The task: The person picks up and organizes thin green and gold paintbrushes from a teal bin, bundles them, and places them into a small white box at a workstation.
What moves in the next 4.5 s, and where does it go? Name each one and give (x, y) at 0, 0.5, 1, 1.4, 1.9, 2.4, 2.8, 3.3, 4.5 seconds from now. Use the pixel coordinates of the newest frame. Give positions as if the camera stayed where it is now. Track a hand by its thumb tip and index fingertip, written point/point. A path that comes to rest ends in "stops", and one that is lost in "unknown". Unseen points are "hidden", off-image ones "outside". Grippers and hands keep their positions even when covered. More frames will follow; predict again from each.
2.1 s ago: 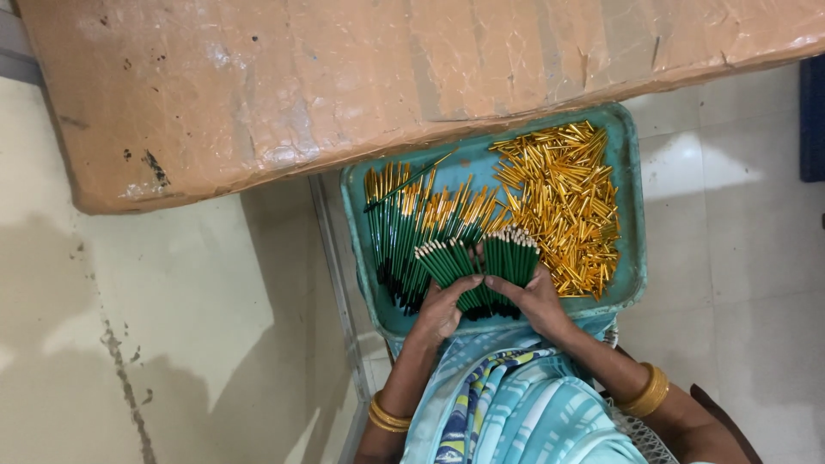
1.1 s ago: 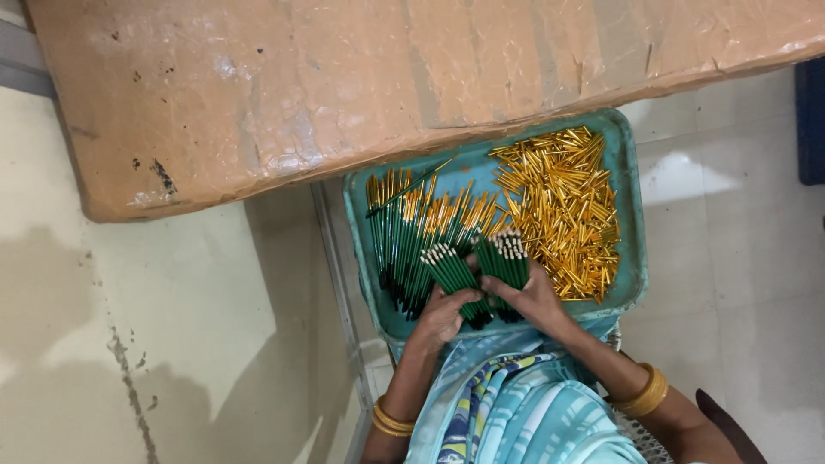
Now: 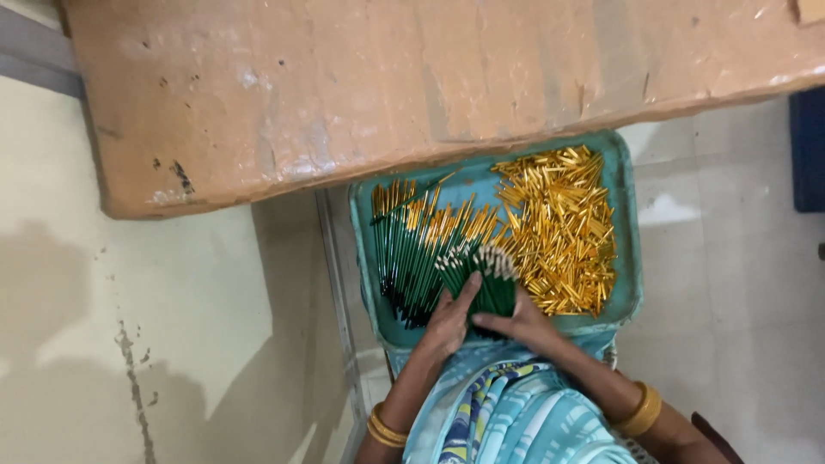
bundle of green brush handles: (492, 286) (528, 183) (581, 38) (552, 72) (523, 112) (685, 54) (670, 8) outside outside
left hand: (477, 279)/(479, 268) (567, 237)/(525, 131) (635, 79)/outside (615, 110)/outside (537, 77)/(530, 31) outside outside outside outside
right hand: (480, 315)/(482, 284) (495, 188)/(499, 159) (509, 84)/(492, 37) (492, 106)/(488, 41) (507, 219)/(529, 139) (644, 59)/(664, 69) outside/(659, 2) outside outside

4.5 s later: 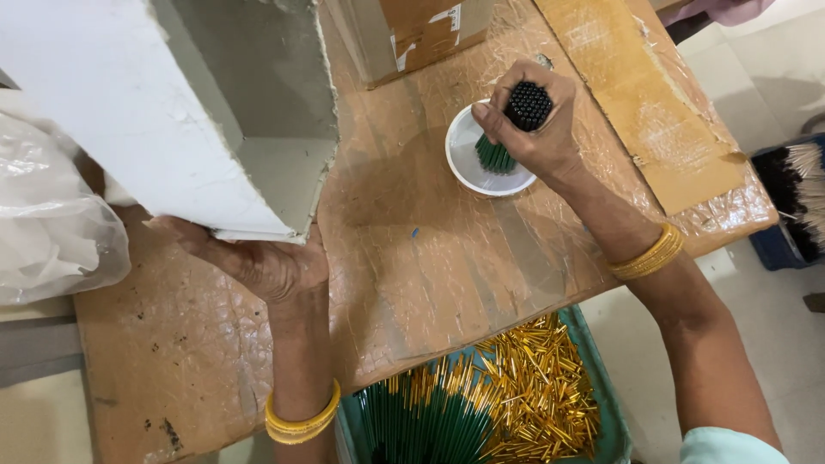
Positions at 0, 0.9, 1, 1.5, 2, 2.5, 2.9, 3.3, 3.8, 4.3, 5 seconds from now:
bundle of green brush handles: (513, 126) (694, 89) (740, 90) (757, 133) (821, 124) (769, 79) outside (513, 430) outside outside (441, 459)
white cardboard box: (181, 110) (464, 93) (490, 103) (502, 140) stops
left hand: (293, 196)/(172, 230) (378, 182)/(339, 128) (421, 192)/(370, 131) (594, 302)/(582, 215) (693, 275)/(715, 203) (685, 261)/(707, 208) (697, 354)/(681, 338) (520, 414)/(519, 402) outside outside outside/(476, 450)
right hand: (478, 104)/(501, 112) (720, 38)/(736, 42) (785, 30)/(787, 49) (759, 87)/(777, 106) outside (771, 28)/(788, 37) outside outside (483, 352)/(475, 340) (480, 347)/(473, 339) (503, 383)/(497, 388)

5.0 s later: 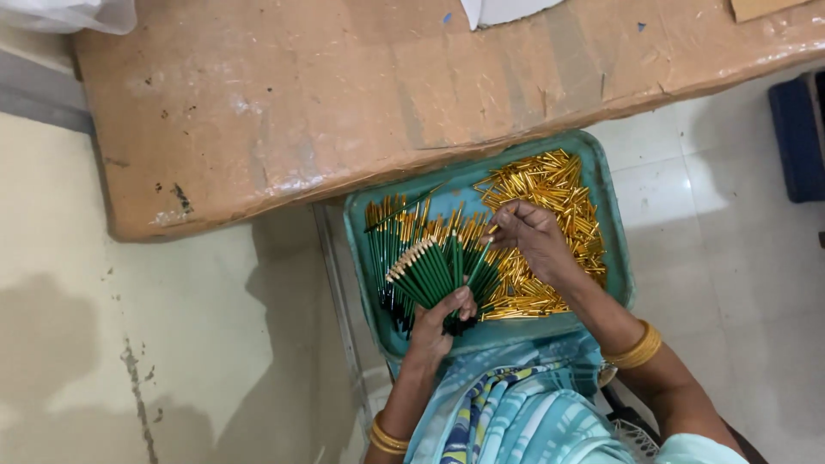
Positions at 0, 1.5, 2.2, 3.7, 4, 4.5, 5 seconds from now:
bundle of green brush handles: (429, 281) (415, 266) (415, 287) (417, 284) (423, 273) (457, 294) (415, 291)
left hand: (463, 292)/(465, 279) (445, 273)/(445, 265) (442, 294)/(436, 290) (448, 294)/(441, 283) (453, 284)/(452, 276) (460, 305)/(453, 280) (443, 304)/(438, 297)
right hand: (505, 214)/(497, 221) (476, 208)/(473, 214) (478, 182)/(477, 173) (473, 198)/(474, 191) (483, 217)/(480, 223) (480, 237)/(481, 245) (485, 197)/(484, 189)

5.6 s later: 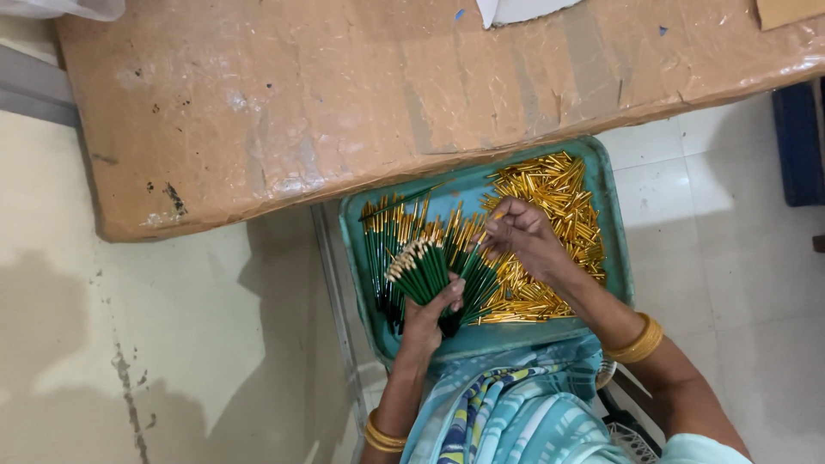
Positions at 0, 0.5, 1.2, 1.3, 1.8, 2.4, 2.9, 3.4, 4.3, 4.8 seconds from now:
bundle of green brush handles: (424, 277) (421, 306) (425, 279) (428, 284) (417, 306) (421, 277) (439, 305) (417, 279) (423, 306) (421, 276)
left hand: (457, 285)/(452, 280) (447, 311)/(435, 302) (459, 290)/(454, 282) (463, 293)/(457, 284) (443, 315)/(436, 309) (457, 290)/(456, 282) (451, 316)/(441, 299) (448, 292)/(446, 283) (444, 311)/(434, 300) (451, 289)/(450, 280)
right hand: (493, 223)/(493, 224) (491, 209)/(490, 199) (491, 228)/(488, 234) (487, 239)/(485, 244) (495, 211)/(490, 200) (498, 225)/(497, 231) (490, 212)/(484, 201) (487, 221)/(483, 226) (501, 214)/(490, 197) (486, 225)/(483, 229)

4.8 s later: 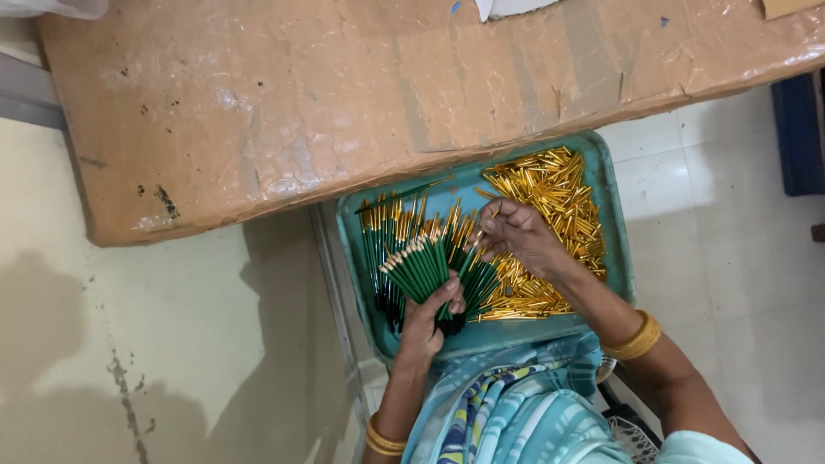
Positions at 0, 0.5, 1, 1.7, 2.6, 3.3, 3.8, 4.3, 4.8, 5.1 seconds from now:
bundle of green brush handles: (421, 273) (459, 308) (411, 292) (442, 292) (414, 282) (426, 305) (419, 273) (459, 300) (408, 284) (424, 274)
left hand: (452, 285)/(451, 276) (463, 316)/(453, 294) (440, 300)/(435, 292) (468, 294)/(459, 283) (446, 290)/(445, 281) (446, 307)/(436, 301) (450, 284)/(449, 273) (456, 300)/(448, 285) (443, 290)/(435, 273) (457, 282)/(456, 275)
right hand: (487, 220)/(484, 224) (484, 248)/(483, 253) (498, 203)/(496, 194) (489, 237)/(490, 243) (482, 224)/(479, 226) (484, 212)/(486, 195) (489, 215)/(489, 217) (472, 231)/(476, 232) (486, 193)/(485, 178) (492, 216)/(489, 223)

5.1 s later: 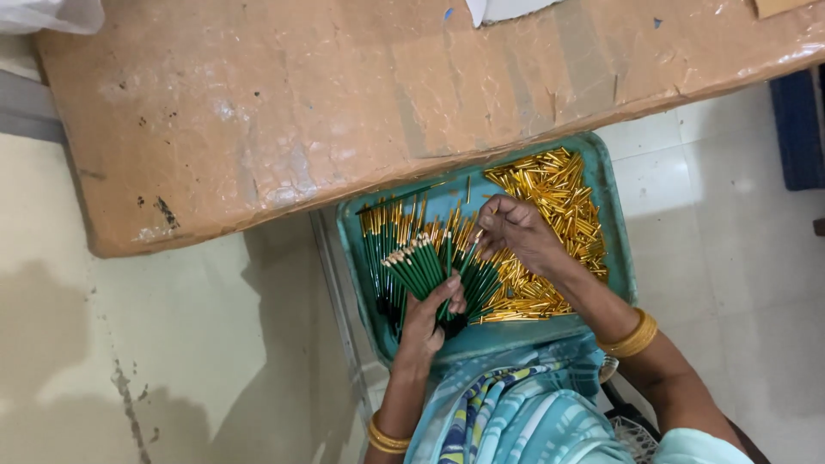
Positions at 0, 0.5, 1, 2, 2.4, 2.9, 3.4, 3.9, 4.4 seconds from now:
bundle of green brush handles: (421, 275) (456, 296) (406, 289) (418, 301) (413, 279) (451, 300) (405, 299) (419, 284) (420, 312)
left hand: (454, 282)/(454, 276) (451, 305)/(446, 284) (439, 296)/(434, 282) (440, 307)/(435, 302) (445, 289)/(444, 278) (449, 309)/(444, 284) (434, 303)/(426, 295) (453, 290)/(449, 282) (439, 311)/(430, 304)
right hand: (488, 216)/(484, 223) (475, 231)/(474, 234) (464, 211)/(467, 208) (486, 196)/(487, 186) (485, 211)/(484, 211) (473, 238)/(474, 242) (479, 192)/(480, 181) (474, 238)/(474, 245) (481, 197)/(481, 187)

